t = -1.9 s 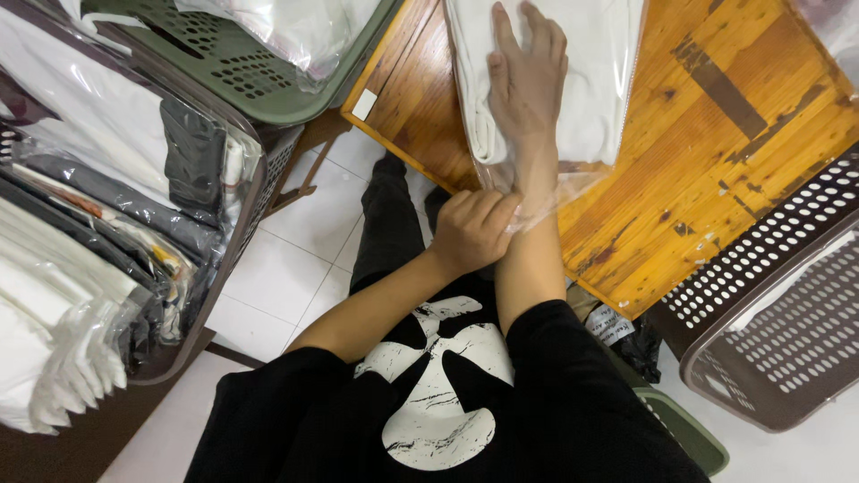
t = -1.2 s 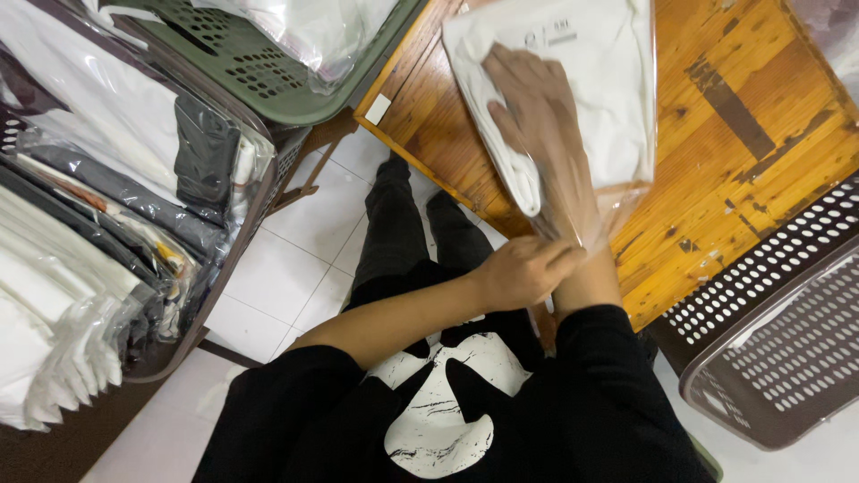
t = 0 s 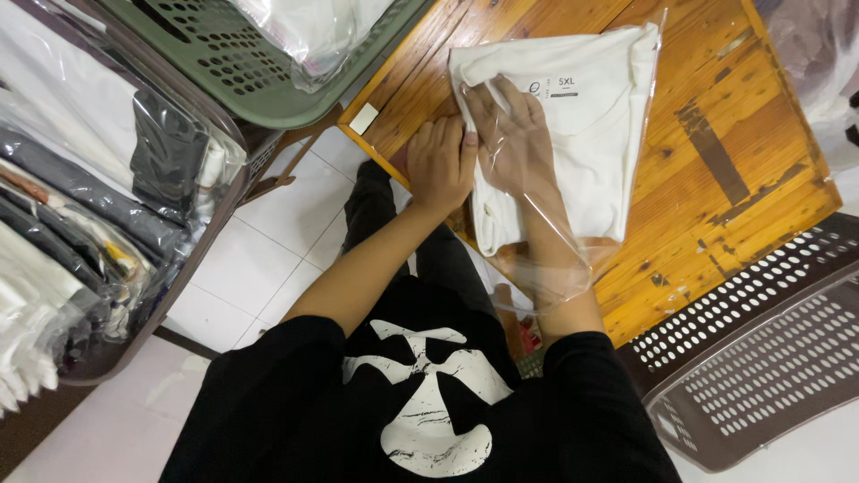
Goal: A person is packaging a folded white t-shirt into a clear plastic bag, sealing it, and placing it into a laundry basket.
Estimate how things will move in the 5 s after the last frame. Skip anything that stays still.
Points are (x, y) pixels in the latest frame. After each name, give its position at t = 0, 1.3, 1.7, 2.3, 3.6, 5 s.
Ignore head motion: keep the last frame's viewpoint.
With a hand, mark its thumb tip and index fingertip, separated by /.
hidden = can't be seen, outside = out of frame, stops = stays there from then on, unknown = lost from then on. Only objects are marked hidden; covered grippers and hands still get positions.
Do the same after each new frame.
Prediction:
folded white t-shirt in clear plastic bag: (556, 138) (554, 135) (554, 134) (554, 130) (557, 174) (557, 157)
left hand: (472, 134)/(464, 133) (469, 139)/(462, 141) (465, 145)/(461, 144) (464, 141)/(461, 140) (492, 136)/(489, 92) (535, 325)/(547, 307)
right hand: (472, 132)/(464, 87) (487, 102)/(468, 63) (456, 126)/(453, 70) (461, 114)/(451, 63) (475, 264)/(469, 225) (538, 251)/(550, 221)

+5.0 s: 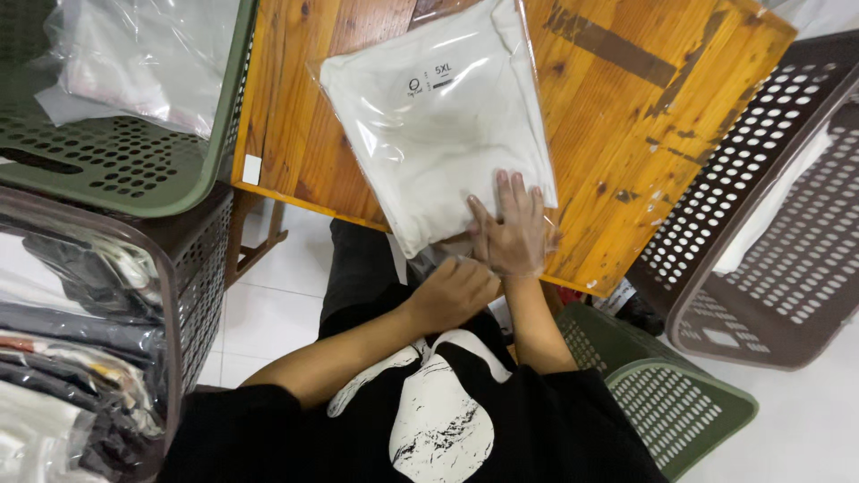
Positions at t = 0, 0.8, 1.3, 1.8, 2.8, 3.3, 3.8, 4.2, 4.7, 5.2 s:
folded white t-shirt in clear plastic bag: (443, 131) (445, 119) (444, 120) (457, 108) (450, 120) (446, 112) (447, 106) (444, 105) (443, 109) (449, 118)
left hand: (492, 300)/(497, 279) (537, 288)/(534, 288) (414, 160)/(361, 113) (406, 155)/(357, 101) (400, 155)/(361, 111) (400, 149)/(358, 105) (400, 149)/(357, 106) (403, 149)/(359, 106) (398, 146)/(351, 101) (400, 144)/(359, 98)
right hand: (468, 228)/(467, 194) (447, 147)/(465, 93) (416, 119)/(465, 52) (452, 75)/(489, 30) (414, 113)/(423, 46) (397, 97)/(435, 16) (419, 57)/(436, 3) (405, 52)/outside (429, 105)/(437, 47) (473, 176)/(528, 109)

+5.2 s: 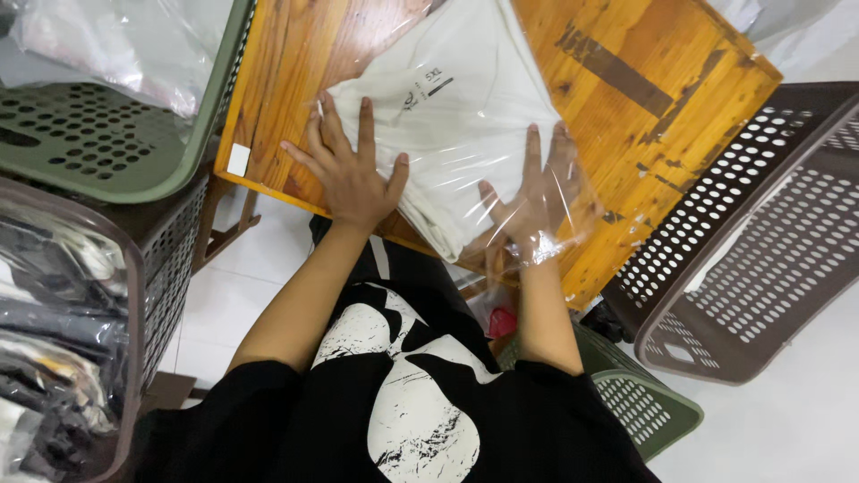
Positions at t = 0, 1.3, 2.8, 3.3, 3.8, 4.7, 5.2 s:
folded white t-shirt in clear plastic bag: (456, 126) (446, 129) (450, 139) (447, 145) (448, 132) (445, 134) (474, 212)
left hand: (404, 148)/(366, 96) (408, 271)/(369, 233) (448, 301)/(445, 289) (461, 313)/(456, 310) (459, 314)/(468, 304) (457, 305)/(463, 303) (416, 233)/(407, 190)
right hand: (473, 186)/(535, 125) (405, 254)/(381, 230) (423, 224)/(422, 198) (405, 218)/(403, 172) (397, 148)/(414, 91) (363, 102)/(361, 48) (433, 227)/(439, 183)

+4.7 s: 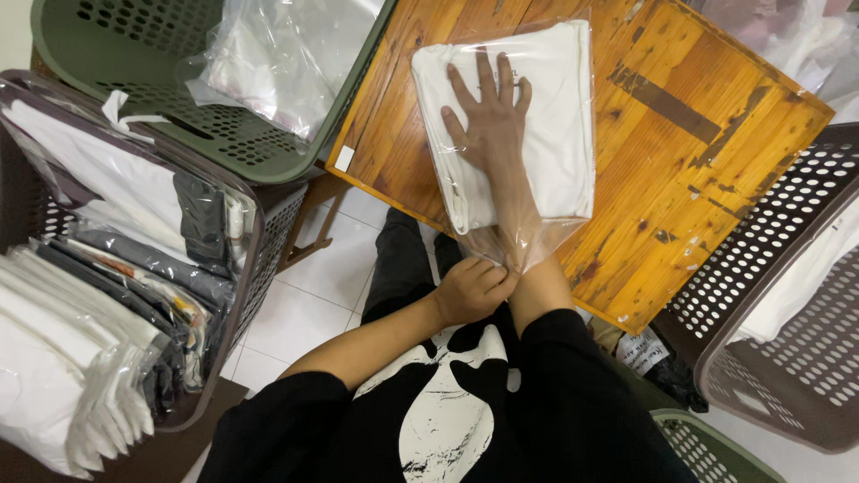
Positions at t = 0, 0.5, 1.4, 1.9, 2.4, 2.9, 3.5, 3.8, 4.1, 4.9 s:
folded white t-shirt in clear plastic bag: (510, 129) (530, 207) (540, 181) (540, 160) (533, 161) (532, 174) (530, 168) (529, 169) (531, 159) (537, 157)
left hand: (511, 274)/(516, 273) (478, 221)/(474, 182) (504, 179)/(485, 124) (467, 147)/(477, 112) (469, 146)/(475, 113) (473, 160)/(468, 113) (481, 212)/(462, 157) (501, 123)/(501, 70) (504, 92)/(509, 50) (519, 99)/(516, 46)
right hand: (446, 110)/(450, 69) (492, 222)/(500, 183) (543, 243)/(587, 208) (463, 263)/(465, 232) (470, 253)/(447, 235) (497, 317)/(489, 302) (557, 225)/(589, 197) (570, 154)/(619, 121) (576, 127)/(629, 90) (586, 125)/(632, 87)

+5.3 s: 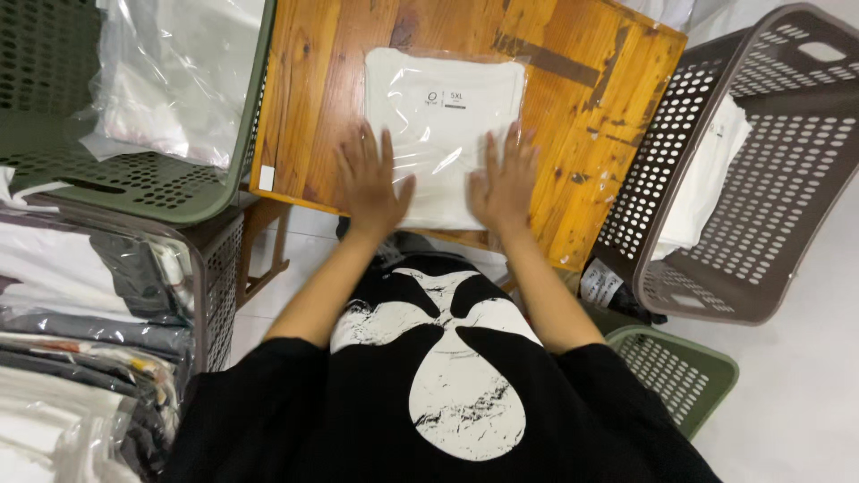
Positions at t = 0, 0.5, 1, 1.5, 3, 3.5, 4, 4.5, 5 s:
folded white t-shirt in clear plastic bag: (442, 140) (442, 152) (439, 140) (442, 66) (406, 117) (437, 110) (451, 88) (456, 62) (453, 92)
left hand: (409, 168)/(385, 123) (413, 229)/(393, 171) (369, 228)/(360, 216) (348, 144)/(350, 131) (311, 79)/(309, 77) (370, 224)/(369, 220) (345, 142)/(336, 131) (328, 153)/(349, 126) (345, 194)/(349, 161)
right hand: (473, 165)/(492, 125) (454, 228)/(481, 172) (497, 222)/(500, 216) (488, 169)/(492, 168) (420, 201)/(428, 165) (532, 154)/(559, 120) (489, 134)/(532, 113) (426, 209)/(437, 177) (479, 194)/(486, 193)

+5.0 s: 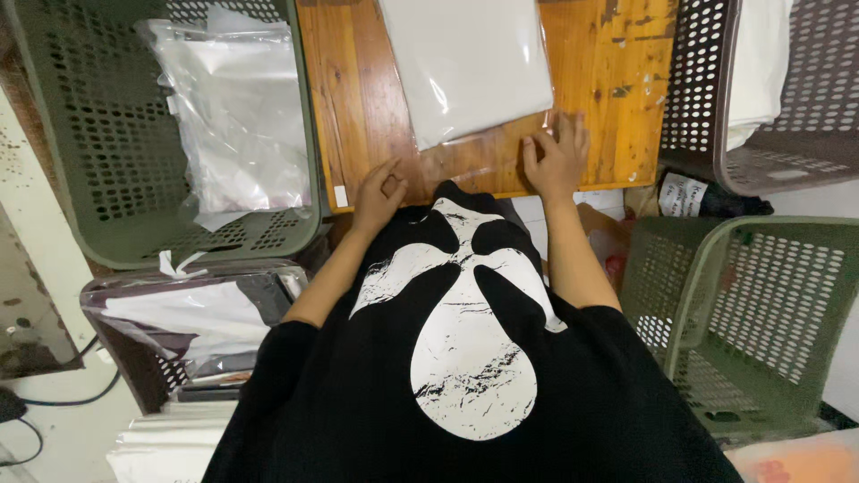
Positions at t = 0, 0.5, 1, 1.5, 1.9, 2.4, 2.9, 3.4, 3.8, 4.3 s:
folded white t-shirt in clear plastic bag: (470, 54) (470, 70) (470, 74) (466, 71) (467, 73) (467, 73) (470, 78) (472, 87) stops
left hand: (405, 183)/(399, 153) (416, 195)/(428, 173) (415, 196)/(423, 177) (413, 197)/(418, 175) (414, 196)/(418, 174) (410, 190)/(417, 172) (410, 189)/(418, 169) (414, 189)/(424, 169) stops
right hand: (524, 138)/(530, 135) (434, 191)/(441, 192) (444, 204)/(428, 183) (440, 200)/(419, 178) (433, 201)/(424, 189) (442, 204)/(442, 203) (438, 201)/(437, 197) (436, 207)/(434, 197) (445, 221)/(443, 211) (432, 193)/(429, 184)

